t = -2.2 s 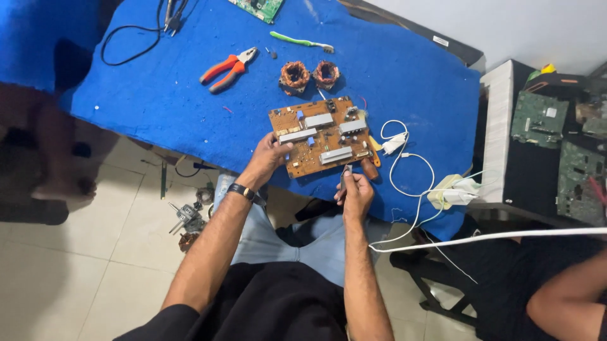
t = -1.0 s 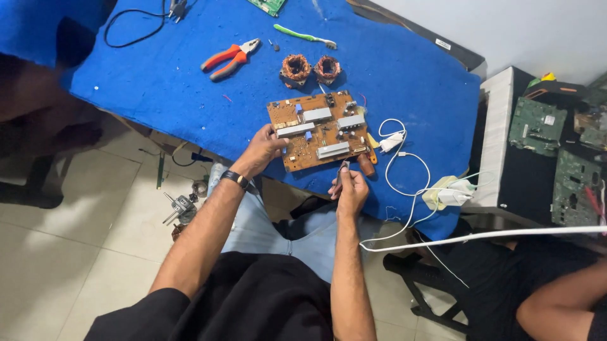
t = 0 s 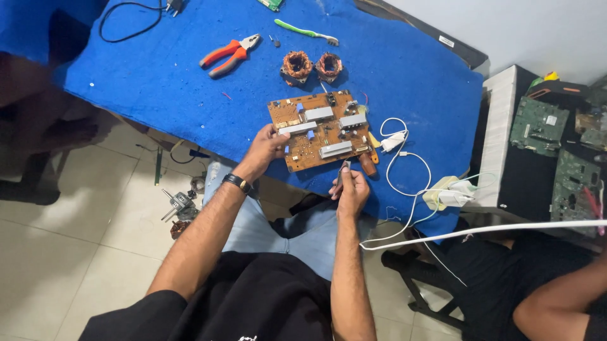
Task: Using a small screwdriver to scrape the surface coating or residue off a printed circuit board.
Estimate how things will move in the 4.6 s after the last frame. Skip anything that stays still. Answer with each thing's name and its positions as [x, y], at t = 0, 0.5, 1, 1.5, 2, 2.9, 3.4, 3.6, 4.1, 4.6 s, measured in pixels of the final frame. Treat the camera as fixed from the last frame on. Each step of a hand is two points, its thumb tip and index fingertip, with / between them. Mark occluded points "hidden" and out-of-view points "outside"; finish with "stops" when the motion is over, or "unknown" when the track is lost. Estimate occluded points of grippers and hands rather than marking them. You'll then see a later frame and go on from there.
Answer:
left hand: [293, 133]/[288, 128] [285, 136]/[288, 128] [284, 141]/[288, 128] [287, 141]/[288, 127] [285, 143]/[285, 133] [297, 135]/[291, 125] [290, 141]/[288, 126] [298, 148]/[293, 121] [300, 148]/[290, 126] [293, 151]/[289, 128]

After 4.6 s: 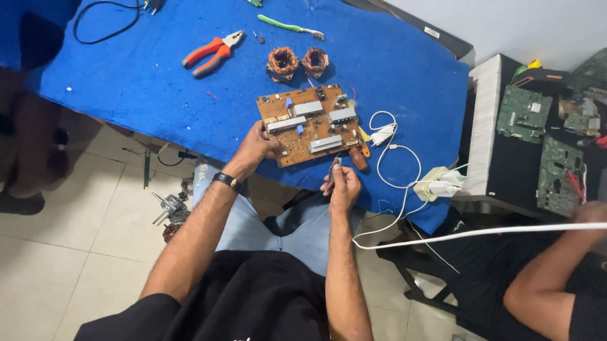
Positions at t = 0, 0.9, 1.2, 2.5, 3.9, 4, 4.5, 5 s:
left hand: [283, 149]/[277, 125] [284, 133]/[278, 123] [283, 134]/[277, 124] [282, 142]/[285, 115] [277, 138]/[282, 118] [277, 138]/[282, 118] [276, 137]/[281, 123] [274, 132]/[280, 125]

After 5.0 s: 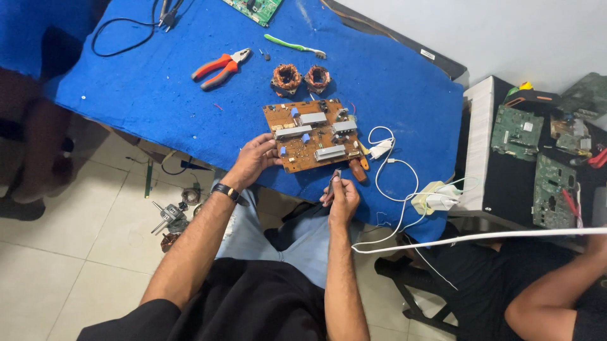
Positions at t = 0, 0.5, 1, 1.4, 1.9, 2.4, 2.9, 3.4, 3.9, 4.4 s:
brown and green circuit board: [312, 135] [312, 135] [311, 135] [312, 135] [312, 134] [312, 135] [310, 138] [303, 124] [297, 129] [280, 138]
left hand: [277, 143]/[283, 136] [277, 142]/[283, 136] [275, 143]/[282, 135] [275, 142]/[281, 135] [275, 141]/[281, 134] [279, 138]/[282, 137] [295, 139]/[287, 141] [264, 133]/[270, 123] [252, 129]/[265, 130] [245, 136]/[258, 137]

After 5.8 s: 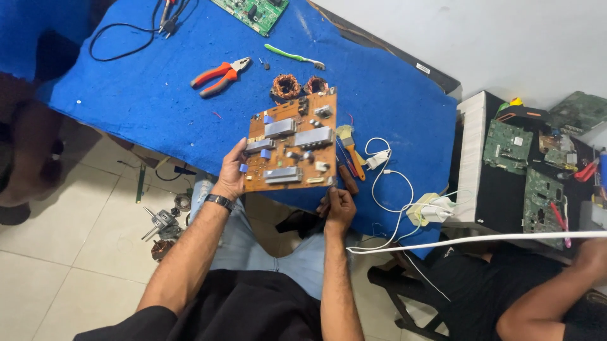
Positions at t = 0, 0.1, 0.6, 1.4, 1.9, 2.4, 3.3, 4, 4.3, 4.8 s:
brown and green circuit board: [291, 142] [296, 141] [281, 116] [280, 122] [277, 120] [293, 129] [297, 156] stops
left hand: [247, 137]/[264, 140] [251, 137]/[266, 138] [260, 148]/[264, 139] [265, 153]/[264, 139] [260, 127]/[262, 120] [261, 155]/[272, 136] [267, 189]/[289, 169] [264, 195]/[277, 158] [260, 164]/[265, 144] [248, 159]/[262, 145]

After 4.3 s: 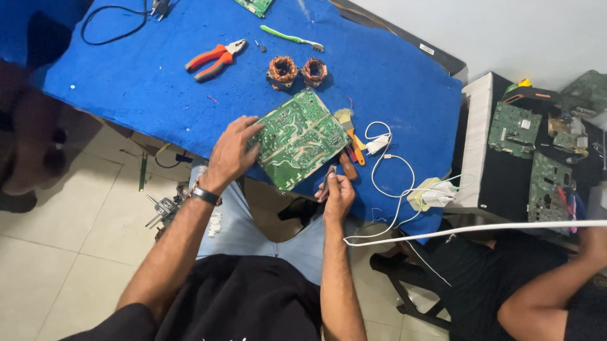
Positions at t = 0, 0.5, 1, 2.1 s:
left hand: [257, 148]/[262, 127] [246, 143]/[260, 129] [253, 141]/[256, 127] [277, 132]/[262, 132]

